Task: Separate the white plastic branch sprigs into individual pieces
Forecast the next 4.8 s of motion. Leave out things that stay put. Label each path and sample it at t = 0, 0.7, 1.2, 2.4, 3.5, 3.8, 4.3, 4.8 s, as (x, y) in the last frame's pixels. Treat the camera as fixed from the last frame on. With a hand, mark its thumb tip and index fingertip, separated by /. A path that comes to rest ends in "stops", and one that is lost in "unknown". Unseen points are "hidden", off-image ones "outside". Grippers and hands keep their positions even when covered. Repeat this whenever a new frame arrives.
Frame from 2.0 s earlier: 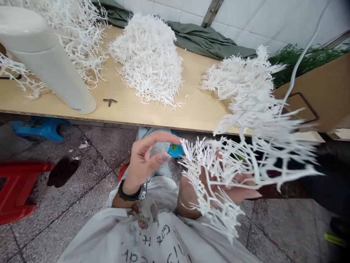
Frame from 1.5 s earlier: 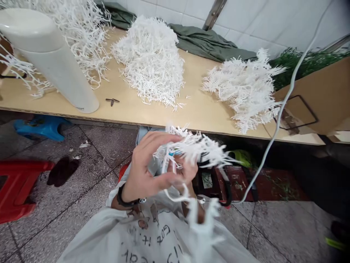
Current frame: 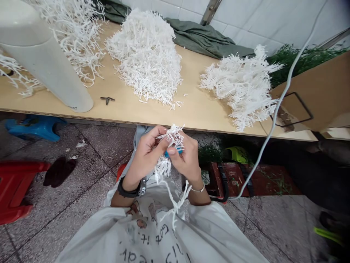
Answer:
white plastic branch sprig: (168, 159) (173, 167) (163, 163) (152, 153) (160, 158) (149, 154) (153, 152) (142, 160)
left hand: (173, 138)/(171, 140) (184, 138)/(174, 155) (182, 136)/(163, 151) (157, 122)/(152, 139) (166, 124)/(159, 146) (144, 116)/(144, 138) (156, 121)/(153, 142) (149, 127)/(139, 146)
right hand: (167, 147)/(168, 146) (198, 136)/(191, 158) unknown

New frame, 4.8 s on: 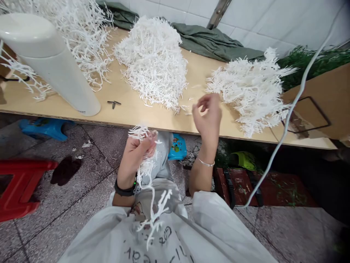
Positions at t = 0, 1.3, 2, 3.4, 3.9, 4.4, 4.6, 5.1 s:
white plastic branch sprig: (147, 167) (152, 168) (157, 157) (165, 157) (167, 167) (169, 187) (164, 185) (164, 166)
left hand: (154, 134)/(144, 152) (168, 144)/(157, 156) (138, 133)/(152, 128) (172, 148)/(167, 140) (179, 151)/(170, 154) (188, 149)/(182, 156) (169, 145)/(163, 156) (161, 134)/(159, 145)
right hand: (198, 100)/(205, 105) (191, 109)/(194, 112) (185, 120)/(179, 126) (193, 135)/(168, 138) (180, 146)/(182, 165) (209, 142)/(194, 165) (255, 147)/(225, 160) (186, 109)/(189, 110)

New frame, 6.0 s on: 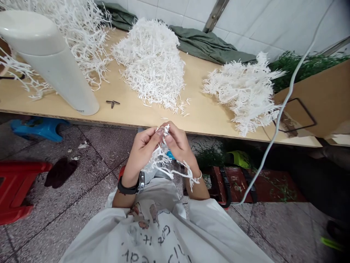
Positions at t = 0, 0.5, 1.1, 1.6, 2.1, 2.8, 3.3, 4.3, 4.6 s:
white plastic branch sprig: (163, 157) (165, 188) (148, 189) (165, 173) (171, 176) (172, 162) (161, 163) (162, 148) (165, 147)
small white plastic piece: hidden hidden (235, 156) (193, 151) (177, 148) (188, 141) (197, 132) hidden hidden
left hand: (163, 130)/(158, 143) (185, 148)/(167, 163) (152, 139)/(144, 160) (153, 139)/(158, 155) (181, 159)/(169, 157) (180, 145)/(179, 149) (168, 133)/(162, 147) (143, 116)/(150, 130) (145, 124)/(149, 135)
right hand: (169, 131)/(165, 138) (196, 145)/(197, 163) (239, 153)/(217, 167) (197, 151)/(193, 168) (182, 142)/(189, 161) (189, 129)/(199, 152) (204, 122)/(201, 147) (168, 138)/(166, 143) (165, 139)/(163, 137)

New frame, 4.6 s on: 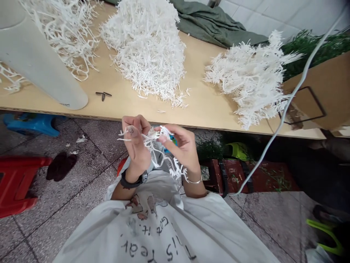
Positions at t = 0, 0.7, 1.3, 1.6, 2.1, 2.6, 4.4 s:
white plastic branch sprig: (159, 146) (171, 135) (171, 142) (167, 146) (171, 146) (172, 146) (103, 142)
left hand: (133, 122)/(141, 134) (169, 139)/(173, 131) (173, 143)/(170, 138) (167, 137)/(163, 137) (180, 139)/(176, 134) (177, 151)/(172, 146) (96, 138)/(102, 150)
right hand: (159, 137)/(157, 134) (182, 137)/(184, 134) (184, 138)/(191, 129) (178, 140)/(180, 134) (191, 131)/(198, 136) (188, 136)/(170, 145) (241, 115)/(225, 126)

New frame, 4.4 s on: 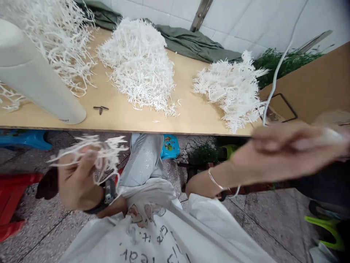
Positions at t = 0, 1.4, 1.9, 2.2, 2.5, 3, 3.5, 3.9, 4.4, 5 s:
white plastic branch sprig: (104, 153) (126, 151) (127, 147) (126, 161) (126, 164) (133, 164) (139, 170) (142, 188) (142, 185) (143, 176)
left hand: (97, 151)/(104, 161) (125, 146)/(129, 149) (137, 157)/(128, 140) (136, 173)/(125, 147) (136, 165)/(121, 144) (130, 154)/(105, 134) (150, 160)/(148, 154) (159, 172)/(147, 187) (148, 156)/(156, 175) (148, 158)/(150, 165)
right hand: (221, 124)/(210, 133) (166, 108)/(171, 104) (156, 137)/(149, 142) (140, 155)/(134, 148) (135, 172)/(132, 161) (138, 177)/(149, 181) (151, 158)/(148, 168) (165, 158)/(172, 174) (150, 161)/(147, 160) (166, 105)/(170, 103)

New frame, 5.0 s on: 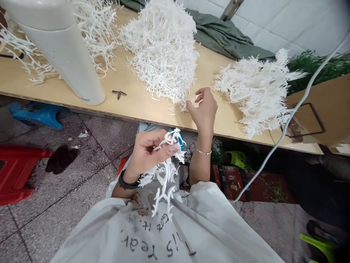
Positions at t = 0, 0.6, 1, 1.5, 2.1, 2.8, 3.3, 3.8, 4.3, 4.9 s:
white plastic branch sprig: (165, 164) (152, 174) (157, 169) (162, 163) (166, 165) (165, 176) (156, 168) (160, 160) (165, 166) (157, 157)
left hand: (174, 147)/(171, 155) (177, 153)/(166, 165) unknown
right hand: (187, 99)/(192, 97) (187, 132)/(188, 151) (208, 97)/(206, 120) (196, 100)/(194, 105) (179, 136)/(167, 141) (227, 128)/(209, 141) (209, 92)/(204, 100) (177, 117)/(165, 127) (188, 117)/(180, 141) (169, 118)/(165, 124)

